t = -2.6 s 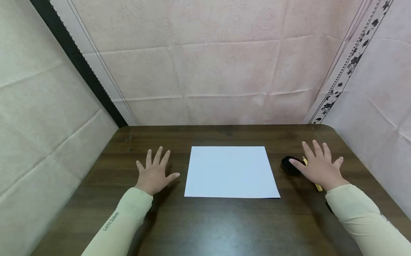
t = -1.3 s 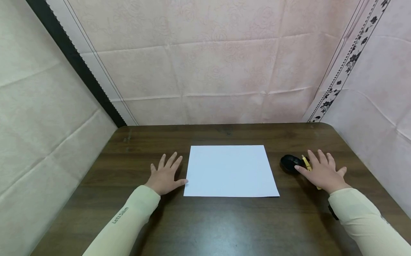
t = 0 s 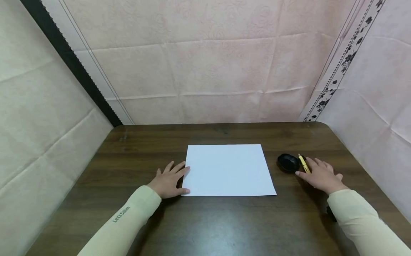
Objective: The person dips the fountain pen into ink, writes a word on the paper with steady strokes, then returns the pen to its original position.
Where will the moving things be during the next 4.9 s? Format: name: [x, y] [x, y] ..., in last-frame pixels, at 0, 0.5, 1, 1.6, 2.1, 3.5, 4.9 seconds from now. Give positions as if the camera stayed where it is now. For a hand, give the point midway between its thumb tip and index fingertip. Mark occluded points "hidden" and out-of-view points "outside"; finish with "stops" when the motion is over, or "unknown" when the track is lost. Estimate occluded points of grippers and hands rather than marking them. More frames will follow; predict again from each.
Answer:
right hand: [300, 165] [303, 169] [305, 171] [307, 173] [307, 174] [309, 170] [311, 165]

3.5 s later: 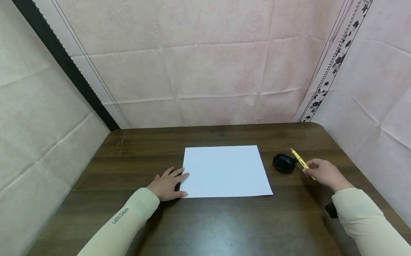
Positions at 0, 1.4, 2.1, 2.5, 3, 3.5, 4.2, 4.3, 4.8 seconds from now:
yellow fountain pen: [303, 164] [304, 162] [305, 161] [305, 161] [303, 159] [301, 159] [300, 159] [300, 159] [303, 155]
right hand: [304, 169] [305, 164] [303, 162] [303, 160] [302, 159] [299, 158] [297, 158] [298, 158] [301, 154]

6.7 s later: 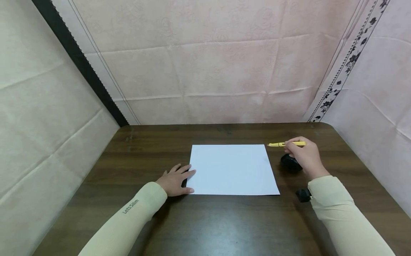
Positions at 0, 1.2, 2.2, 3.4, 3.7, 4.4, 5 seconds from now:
yellow fountain pen: [286, 144] [265, 145] [252, 144] [237, 147] [235, 148] [232, 150] [229, 152]
right hand: [285, 142] [265, 144] [252, 143] [237, 146] [234, 147] [231, 150] [228, 151]

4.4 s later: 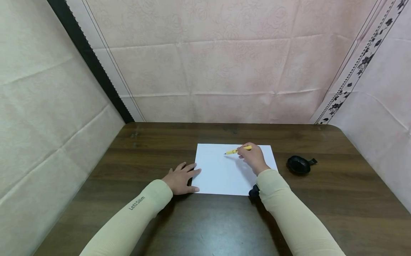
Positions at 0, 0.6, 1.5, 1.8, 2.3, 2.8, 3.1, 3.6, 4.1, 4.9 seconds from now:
yellow fountain pen: [238, 150] [235, 152] [235, 151] [236, 151] [239, 151] [243, 151] [246, 151] [251, 151] [255, 151] [259, 151]
right hand: [237, 150] [234, 151] [234, 151] [235, 151] [238, 150] [242, 150] [245, 150] [251, 150] [255, 151] [260, 151]

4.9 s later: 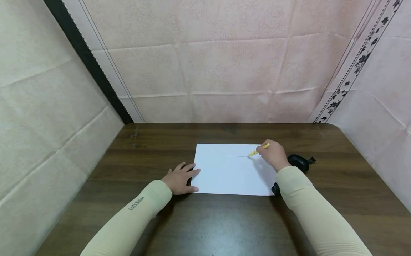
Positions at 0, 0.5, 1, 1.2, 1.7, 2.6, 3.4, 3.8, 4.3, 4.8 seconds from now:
yellow fountain pen: [258, 151] [259, 151] [256, 147] [254, 146] [252, 145] [247, 144] [246, 145] stops
right hand: [259, 150] [260, 150] [255, 147] [254, 146] [251, 144] [247, 143] [245, 144] stops

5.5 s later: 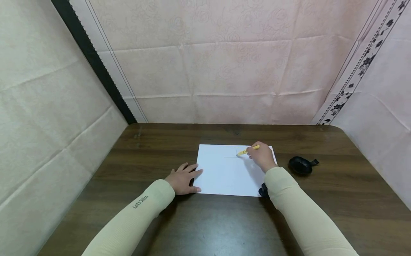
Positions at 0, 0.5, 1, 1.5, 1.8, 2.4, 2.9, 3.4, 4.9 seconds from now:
yellow fountain pen: [248, 151] [247, 153] [247, 155] [246, 157] [246, 158] [245, 160] [244, 161] [243, 164] [248, 160]
right hand: [248, 150] [247, 152] [246, 153] [245, 156] [245, 158] [244, 160] [244, 162] [243, 164] [247, 159]

